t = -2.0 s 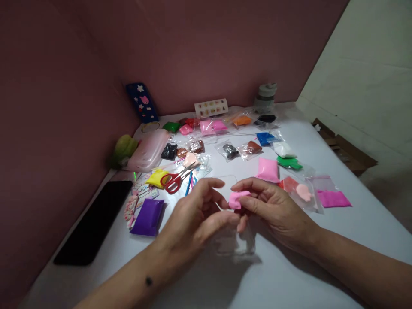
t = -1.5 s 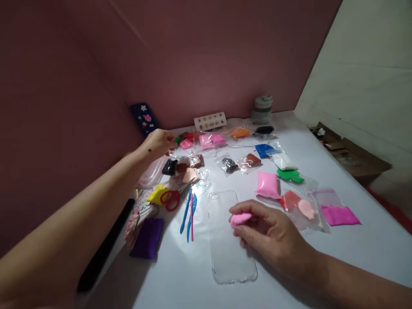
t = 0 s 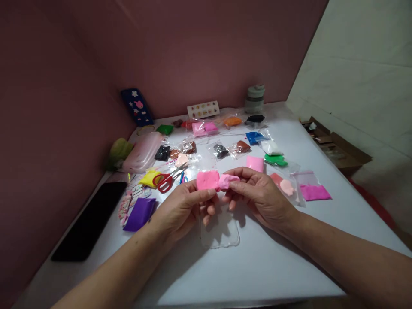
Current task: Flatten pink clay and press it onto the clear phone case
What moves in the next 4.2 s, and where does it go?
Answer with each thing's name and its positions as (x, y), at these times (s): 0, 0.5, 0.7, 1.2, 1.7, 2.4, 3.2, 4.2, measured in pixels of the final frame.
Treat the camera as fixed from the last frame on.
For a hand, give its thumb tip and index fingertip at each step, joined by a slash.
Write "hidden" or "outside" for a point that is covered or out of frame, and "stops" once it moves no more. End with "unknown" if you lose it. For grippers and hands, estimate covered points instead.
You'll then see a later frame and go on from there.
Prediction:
light pink clay piece: (227, 181) (227, 183) (225, 191) (232, 190) (227, 193) (219, 197) stops
small bag of coral-pink clay: (208, 179) (205, 180) (192, 176) (186, 139) (203, 152) stops
left hand: (224, 192)/(222, 194) (220, 192)/(213, 198) (201, 187)/(195, 200) (195, 144)/(186, 150) (192, 147)/(190, 150) (214, 201)/(218, 200) (215, 197)/(218, 196) (224, 199)/(214, 202)
right hand: (225, 181)/(222, 178) (224, 184)/(223, 184) (223, 190)/(218, 182) (219, 201)/(223, 192) (221, 187)/(213, 192) (216, 203)/(213, 192) (217, 207)/(213, 185) (222, 194)/(216, 184)

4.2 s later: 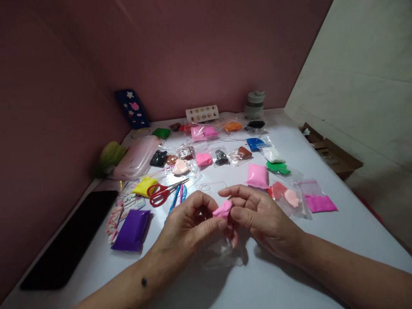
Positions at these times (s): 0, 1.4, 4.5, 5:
light pink clay piece: (223, 209) (225, 222) hidden hidden
left hand: (231, 216)/(218, 217) (230, 225)/(224, 221) unknown
right hand: (228, 209)/(219, 196) (221, 216)/(223, 222) unknown

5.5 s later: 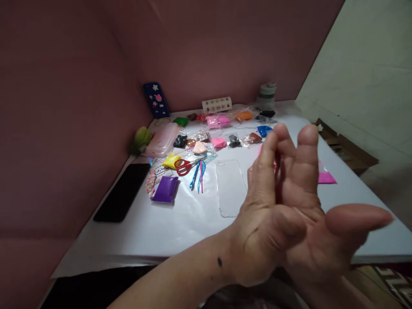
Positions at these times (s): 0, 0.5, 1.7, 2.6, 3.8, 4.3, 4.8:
light pink clay piece: hidden (277, 208) (263, 210) (240, 179) (233, 172) stops
left hand: (306, 234)/(285, 134) (282, 211)/(278, 169) (265, 152)/(264, 140) (244, 168)/(241, 167) (241, 170)/(233, 159) (238, 170)/(232, 161) (235, 168)/(231, 158)
right hand: (382, 198)/(298, 128) (337, 156)/(277, 129) (289, 150)/(238, 147) (239, 178)/(240, 179) (230, 171)/(236, 177) (233, 167)/(236, 175) (231, 178)/(230, 163)

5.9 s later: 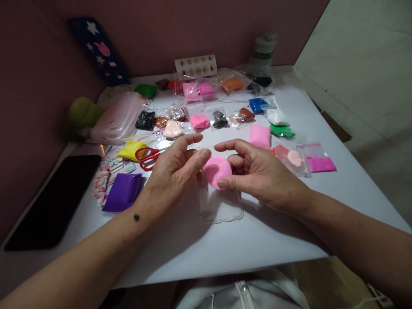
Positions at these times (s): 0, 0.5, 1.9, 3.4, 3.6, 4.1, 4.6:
light pink clay piece: (218, 172) (220, 181) (221, 167) (217, 183) stops
left hand: (216, 153)/(209, 140) (228, 170)/(216, 147) (227, 177)/(217, 147) (207, 177)/(211, 168) (208, 175)/(212, 167) (209, 175)/(212, 171) (208, 176)/(214, 173)
right hand: (216, 182)/(211, 153) (215, 171)/(217, 158) (219, 161)/(222, 144) (225, 174)/(214, 172) (222, 171)/(213, 166) (222, 170)/(215, 162) (222, 172)/(215, 163)

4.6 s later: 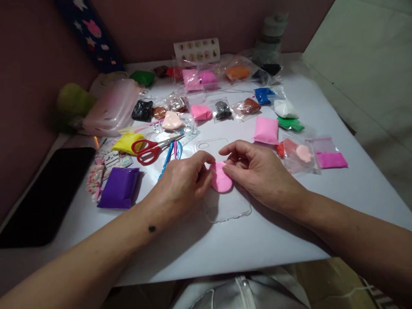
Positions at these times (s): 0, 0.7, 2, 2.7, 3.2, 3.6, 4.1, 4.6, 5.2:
light pink clay piece: (221, 177) (222, 177) (219, 163) (222, 172) (224, 172) (221, 171) (218, 169) (221, 165) (221, 163)
clear phone case: (223, 179) (223, 179) (222, 173) (225, 169) (226, 167) (223, 165) (221, 164) stops
left hand: (211, 172)/(216, 169) (200, 166)/(199, 160) (223, 166)/(212, 153) (224, 164)/(210, 151) (232, 173)/(214, 150) (231, 167)/(218, 150) (229, 166)/(217, 149) (236, 173)/(223, 154) (229, 165)/(220, 153)
right hand: (226, 167)/(218, 157) (236, 159)/(234, 148) (230, 146)/(229, 150) (221, 171)/(225, 175) (221, 163)/(224, 169) (222, 170)/(226, 174) (225, 171)/(225, 176) (223, 170)/(227, 175) (225, 173)/(226, 171)

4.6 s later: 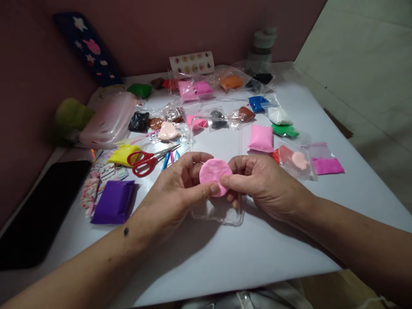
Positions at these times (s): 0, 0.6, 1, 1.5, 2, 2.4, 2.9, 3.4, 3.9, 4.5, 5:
light pink clay piece: (216, 177) (215, 175) (221, 177) (221, 178) (220, 178) (220, 181) (220, 178) (220, 177) (219, 179) (217, 185) (218, 186)
left hand: (230, 186)/(217, 165) (223, 177)/(215, 164) (225, 178)/(215, 165) (221, 177)/(214, 167) (217, 172)/(212, 165) (214, 170)/(207, 157) (219, 175)/(208, 159) (222, 181)/(211, 160) (214, 174)/(205, 159) (219, 172)/(206, 157) (220, 174)/(209, 158)
right hand: (219, 181)/(223, 186) (220, 184)/(221, 182) (216, 184)/(225, 194) (218, 184)/(226, 193) (220, 188)/(222, 191) (220, 191)/(217, 193) (221, 189)/(226, 190) (222, 186)/(224, 190) (222, 190)/(226, 190) (222, 196)/(222, 197) (215, 189)/(222, 188)

